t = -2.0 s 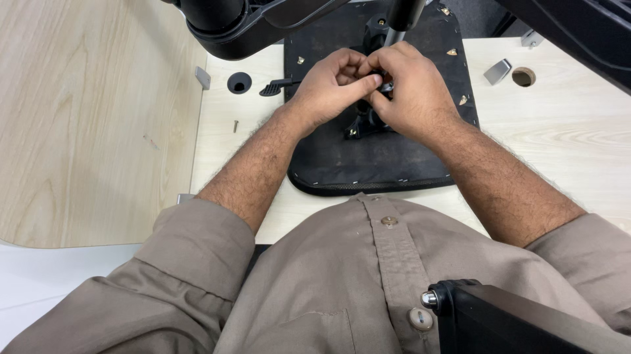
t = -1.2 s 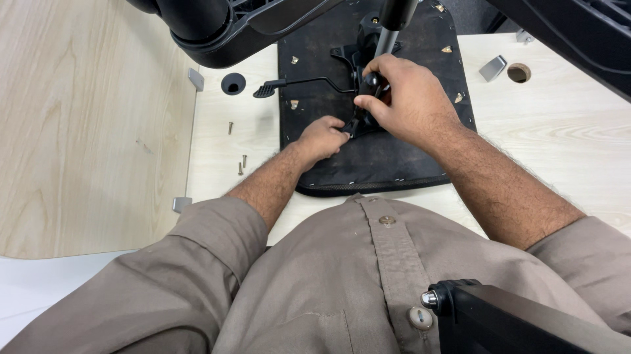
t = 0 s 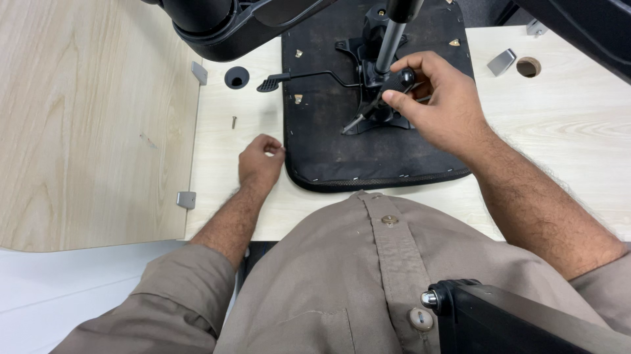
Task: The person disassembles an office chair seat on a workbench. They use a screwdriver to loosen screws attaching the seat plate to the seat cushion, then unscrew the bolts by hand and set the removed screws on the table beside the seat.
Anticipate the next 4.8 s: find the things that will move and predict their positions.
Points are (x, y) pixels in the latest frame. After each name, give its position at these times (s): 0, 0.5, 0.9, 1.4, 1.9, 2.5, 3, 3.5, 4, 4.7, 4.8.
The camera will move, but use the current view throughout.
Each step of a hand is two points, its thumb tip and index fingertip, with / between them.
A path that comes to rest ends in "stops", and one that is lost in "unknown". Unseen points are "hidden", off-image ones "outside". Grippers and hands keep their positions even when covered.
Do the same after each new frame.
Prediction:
black-handled screwdriver: (392, 88) (387, 101) (394, 104) (400, 106) (403, 105) (450, 86) (449, 91) (435, 93) (428, 95) (424, 96) (422, 96)
metal screw: (334, 143) (300, 152) (253, 165) (253, 165) (253, 165) (253, 165) (253, 165) (253, 165) hidden hidden hidden
left hand: (281, 152)/(279, 149) (254, 178)/(256, 174) (237, 121)/(235, 117) (165, 18)/(241, 39) (240, 33)/(297, 41) (254, 67)/(289, 18) (341, 126)/(339, 126) (372, 152)/(369, 147) (436, 83)/(427, 70) (440, 79)/(421, 74) (442, 74)/(433, 60)
right hand: (388, 96)/(397, 72) (382, 111)/(390, 88) (388, 115)/(395, 91) (395, 117)/(403, 94) (394, 115)/(404, 94) (443, 95)/(458, 79) (441, 100)/(458, 81) (428, 107)/(439, 86) (424, 107)/(426, 87) (421, 92)/(435, 73) (419, 97)/(427, 73)

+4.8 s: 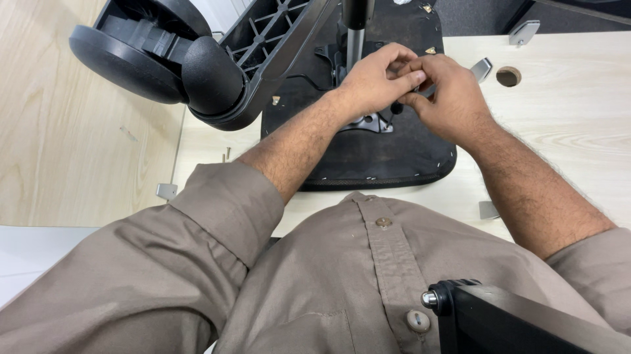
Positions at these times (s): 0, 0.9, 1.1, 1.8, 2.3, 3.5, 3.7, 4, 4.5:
left hand: (424, 77)/(415, 62) (420, 78)/(411, 68) (422, 79)/(403, 78) (420, 75)/(406, 69) (418, 76)/(407, 74) (419, 78)/(418, 62) (419, 84)/(414, 70) (416, 77)/(415, 63) (416, 75)/(414, 62)
right hand: (401, 99)/(409, 75) (402, 103)/(416, 69) (399, 96)/(418, 74) (406, 95)/(416, 68) (405, 93)/(421, 71) (411, 98)/(411, 73) (407, 96)/(422, 69) (407, 96)/(408, 72) (405, 95)/(406, 68)

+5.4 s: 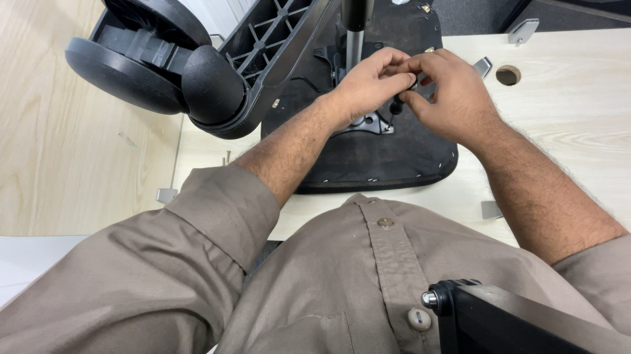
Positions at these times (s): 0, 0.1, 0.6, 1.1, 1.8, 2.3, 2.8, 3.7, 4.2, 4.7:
left hand: (416, 79)/(413, 67) (415, 81)/(415, 67) (416, 82)/(412, 71) (415, 79)/(410, 66) (417, 81)/(404, 77) (418, 77)/(409, 75) (420, 79)/(412, 68) stops

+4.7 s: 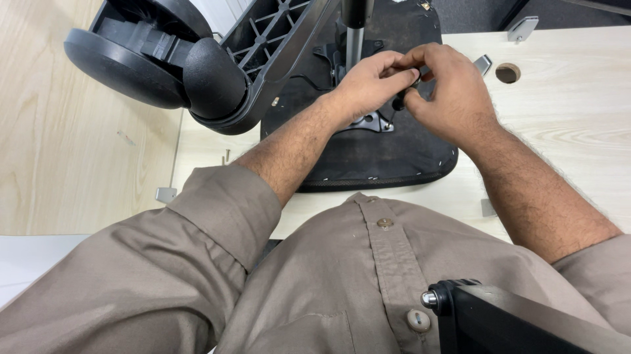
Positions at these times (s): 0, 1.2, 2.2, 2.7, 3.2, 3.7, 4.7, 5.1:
left hand: (417, 74)/(413, 67) (420, 80)/(412, 74) (419, 79)/(407, 74) (419, 79)/(406, 74) (418, 76)/(406, 72) (418, 74)/(407, 72) (422, 84)/(408, 72) (420, 88)/(408, 70)

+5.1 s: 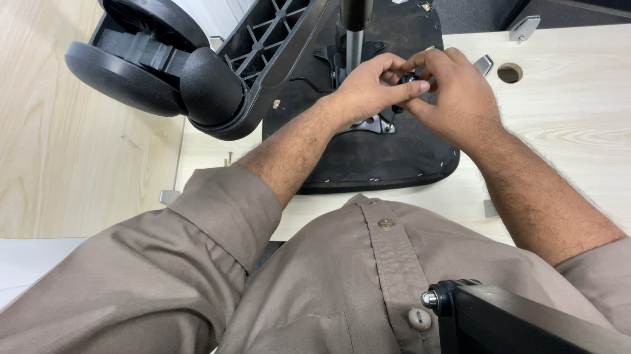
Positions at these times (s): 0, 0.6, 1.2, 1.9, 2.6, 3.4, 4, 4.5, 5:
left hand: (421, 89)/(408, 71) (420, 87)/(411, 73) (417, 76)/(412, 71) (417, 84)/(410, 74) (420, 80)/(408, 72) (421, 77)/(414, 74) (419, 74)/(414, 73) (419, 73)/(411, 74) (414, 76)/(413, 63)

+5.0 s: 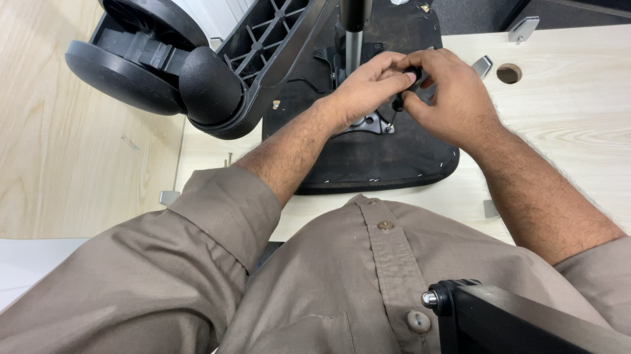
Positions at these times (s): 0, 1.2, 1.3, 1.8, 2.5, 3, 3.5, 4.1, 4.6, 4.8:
left hand: (414, 76)/(412, 63) (421, 84)/(411, 73) (422, 83)/(411, 71) (419, 82)/(414, 78) (420, 78)/(411, 72) (424, 84)/(414, 72) (424, 83)/(418, 72) (423, 80)/(419, 71) (423, 87)/(419, 70) (421, 82)/(418, 73)
right hand: (405, 98)/(406, 66) (406, 96)/(415, 70) (407, 97)/(410, 70) (401, 97)/(414, 67) (403, 98)/(411, 71) (404, 100)/(411, 72) (408, 98)/(417, 72) (410, 102)/(412, 69) (409, 104)/(415, 75) (401, 106)/(416, 73)

